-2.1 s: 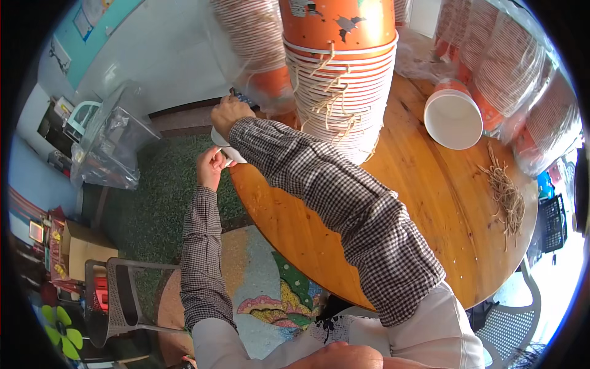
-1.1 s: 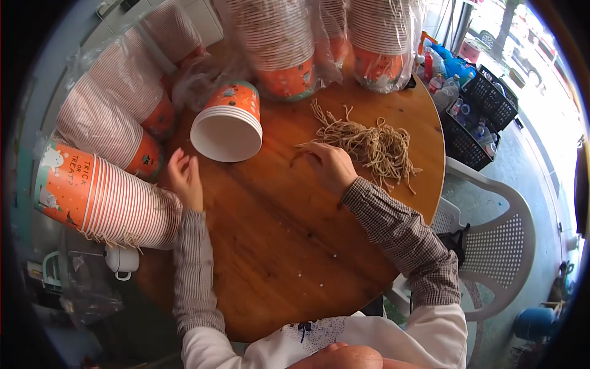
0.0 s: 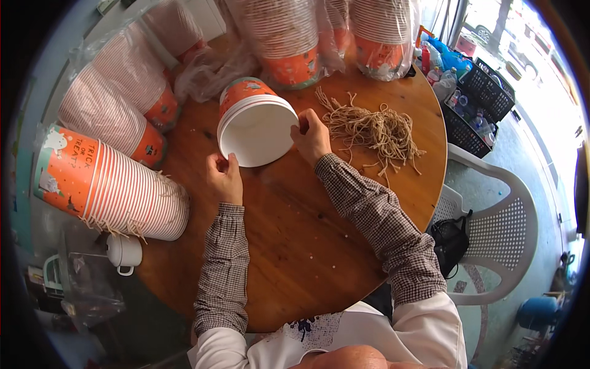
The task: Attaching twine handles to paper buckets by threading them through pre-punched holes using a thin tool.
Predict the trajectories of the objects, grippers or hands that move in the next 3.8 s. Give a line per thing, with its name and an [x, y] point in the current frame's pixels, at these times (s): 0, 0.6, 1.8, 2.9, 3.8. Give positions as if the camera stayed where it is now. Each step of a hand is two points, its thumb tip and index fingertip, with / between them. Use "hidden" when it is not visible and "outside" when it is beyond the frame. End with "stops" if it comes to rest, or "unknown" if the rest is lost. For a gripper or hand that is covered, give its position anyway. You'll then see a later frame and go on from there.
orange paper bucket: [258, 131] [249, 147] [260, 152] [260, 152] [237, 153]
short stack of orange paper buckets: [254, 113] [234, 108] stops
strand of twine: hidden [316, 129] [354, 159] [326, 176] [311, 163]
left hand: [233, 153]/[225, 155] [221, 171]/[208, 155] [256, 213]/[263, 220] [279, 208]/[277, 211] [279, 185]/[265, 168]
right hand: [294, 128]/[302, 123] [324, 121]/[324, 121] [307, 187]/[308, 186] [296, 211]/[295, 202] [274, 188]/[274, 186]

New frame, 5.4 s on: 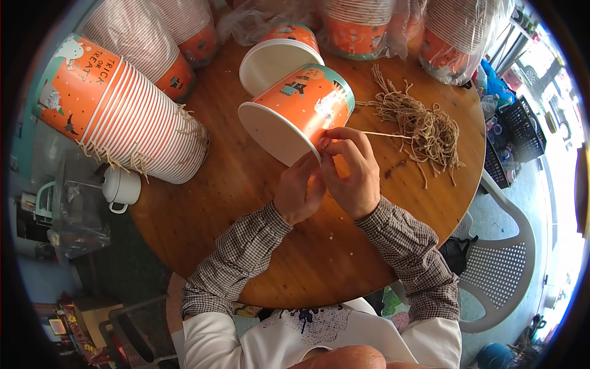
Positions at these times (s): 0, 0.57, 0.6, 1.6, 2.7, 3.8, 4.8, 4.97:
orange paper bucket: [297, 113] [284, 118] [285, 118] [283, 119] [247, 125] [260, 133] [245, 126] [246, 126]
strand of twine: [372, 133] [367, 136] [367, 136] [365, 135] [304, 153] [319, 158] [322, 150] [322, 151]
left hand: [322, 171]/[328, 141] [307, 156]/[309, 148] [306, 156]/[307, 148] [306, 153]/[308, 147] [288, 153]/[285, 132] [312, 162]/[317, 157] [305, 151]/[301, 150] [306, 152]/[303, 152]
right hand: [328, 156]/[331, 150] [324, 161]/[324, 150] [324, 161]/[324, 151] [323, 157]/[324, 147] [318, 163]/[321, 142] [327, 155]/[329, 168] [338, 156]/[342, 159] [330, 153]/[328, 156]

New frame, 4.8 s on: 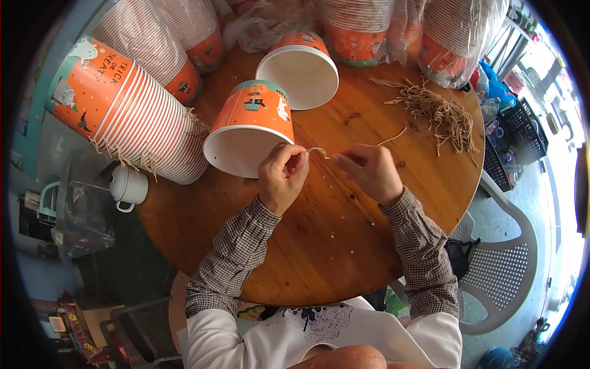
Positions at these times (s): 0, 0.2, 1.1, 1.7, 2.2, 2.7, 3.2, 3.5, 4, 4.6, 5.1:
orange paper bucket: [251, 128] [252, 129] [271, 141] [274, 140] [273, 141] [270, 142] [273, 141] stops
strand of twine: [323, 152] [323, 153] [328, 153] [334, 151] [339, 166] [337, 157] [339, 161] [331, 152] [332, 155] [332, 150] [336, 147]
left hand: [307, 152]/[304, 152] [308, 154]/[305, 153] [313, 156]/[314, 149] [324, 151]/[327, 143] [331, 155]/[332, 142] [326, 153]/[325, 146] [326, 152]/[327, 148] [320, 146]/[330, 152] [318, 145]/[329, 150] [327, 153]/[331, 146] [324, 152]/[323, 147]
right hand: [338, 157]/[343, 160] [330, 154]/[329, 158] [339, 160]/[342, 157] [345, 161]/[345, 155] [343, 152]/[343, 146] [344, 153]/[343, 147] [343, 152]/[342, 146] [339, 153]/[337, 145] [337, 158]/[336, 144] [342, 150]/[340, 150] [352, 143]/[351, 145]

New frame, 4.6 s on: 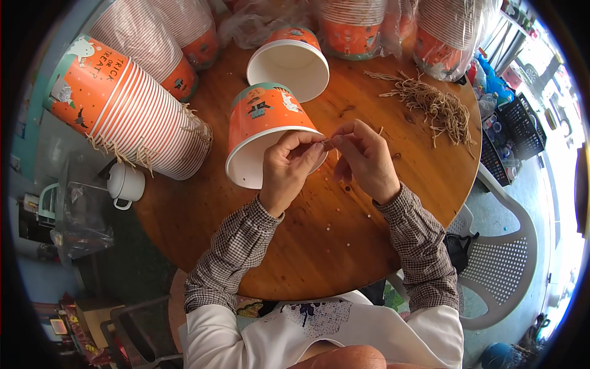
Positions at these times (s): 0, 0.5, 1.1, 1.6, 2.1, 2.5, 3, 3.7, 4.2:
orange paper bucket: [271, 134] [271, 134] [266, 135] [270, 113] [291, 145] [253, 120] stops
strand of twine: [327, 141] [331, 138] [335, 145] [363, 125] [317, 124] [339, 125] [305, 124] [291, 105] [289, 116]
left hand: [322, 144]/[326, 138] [319, 144]/[318, 138] [325, 151]/[328, 133] [301, 136]/[305, 125] [250, 102]/[255, 90] [213, 97]/[209, 89] [330, 151]/[347, 147] [328, 141]/[329, 134] [312, 131]/[322, 136]
right hand: [337, 141]/[335, 141] [347, 135]/[346, 136] [345, 147]/[345, 145] [426, 112]/[428, 99] [388, 156]/[386, 149] [409, 153]/[400, 142] [371, 113]/[364, 108] [366, 113]/[361, 111] [337, 148]/[336, 147]

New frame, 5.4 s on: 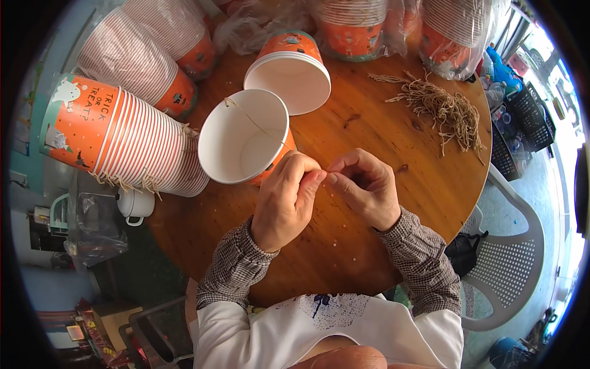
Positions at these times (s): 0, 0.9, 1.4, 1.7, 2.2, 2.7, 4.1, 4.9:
orange paper bucket: [246, 137] [249, 147] [264, 153] [267, 153] [279, 153] [277, 148] [284, 143] [275, 154]
strand of twine: [270, 136] [265, 142] [278, 150] [283, 149] [286, 146] [272, 142] [267, 137] [293, 168]
left hand: [320, 169]/[315, 172] [261, 180]/[261, 166] [273, 187]/[278, 164] [282, 197]/[292, 178] [293, 198]/[289, 192] [291, 177]/[285, 172] [309, 180]/[315, 174] [284, 170]/[285, 170]
right hand: [331, 177]/[334, 176] [305, 187]/[305, 184] [299, 186]/[303, 184] [300, 191]/[305, 184] [315, 170]/[312, 164] [306, 186]/[306, 178] [333, 173]/[334, 146] [336, 165]/[331, 161]

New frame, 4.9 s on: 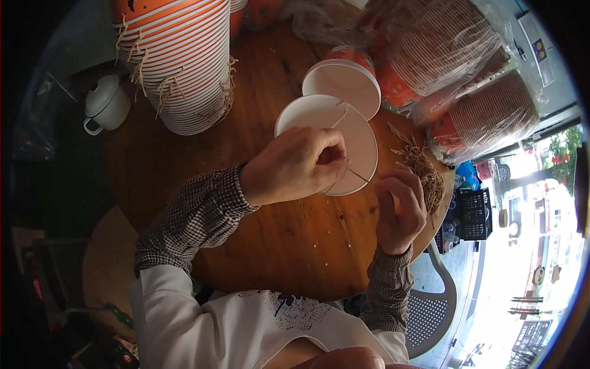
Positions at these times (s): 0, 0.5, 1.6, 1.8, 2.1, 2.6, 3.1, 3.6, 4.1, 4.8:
orange paper bucket: [327, 144] [326, 143] [327, 142] [330, 148] [325, 145] [324, 144] [325, 151] [336, 176] [340, 167] [329, 140]
strand of twine: [348, 166] [352, 143] [351, 137] [349, 137] [343, 134] [352, 146] [356, 143] [368, 168] [360, 191] [318, 192]
left hand: [344, 164]/[337, 163] [354, 178]/[357, 178] [345, 169]/[352, 161] [348, 170]/[351, 169] [352, 164]/[355, 169] [345, 187]/[344, 179] [345, 181]/[345, 170] [348, 199]/[355, 190] [313, 212]/[314, 210] [297, 180]/[306, 171]
right hand: [382, 182]/[385, 177] [357, 169]/[360, 160] [361, 169]/[365, 167] [359, 172]/[364, 163] [356, 174]/[365, 164] [377, 158]/[380, 154] [370, 155]/[367, 149] [368, 189]/[370, 172] [417, 165]/[419, 157] [346, 214]/[343, 197]

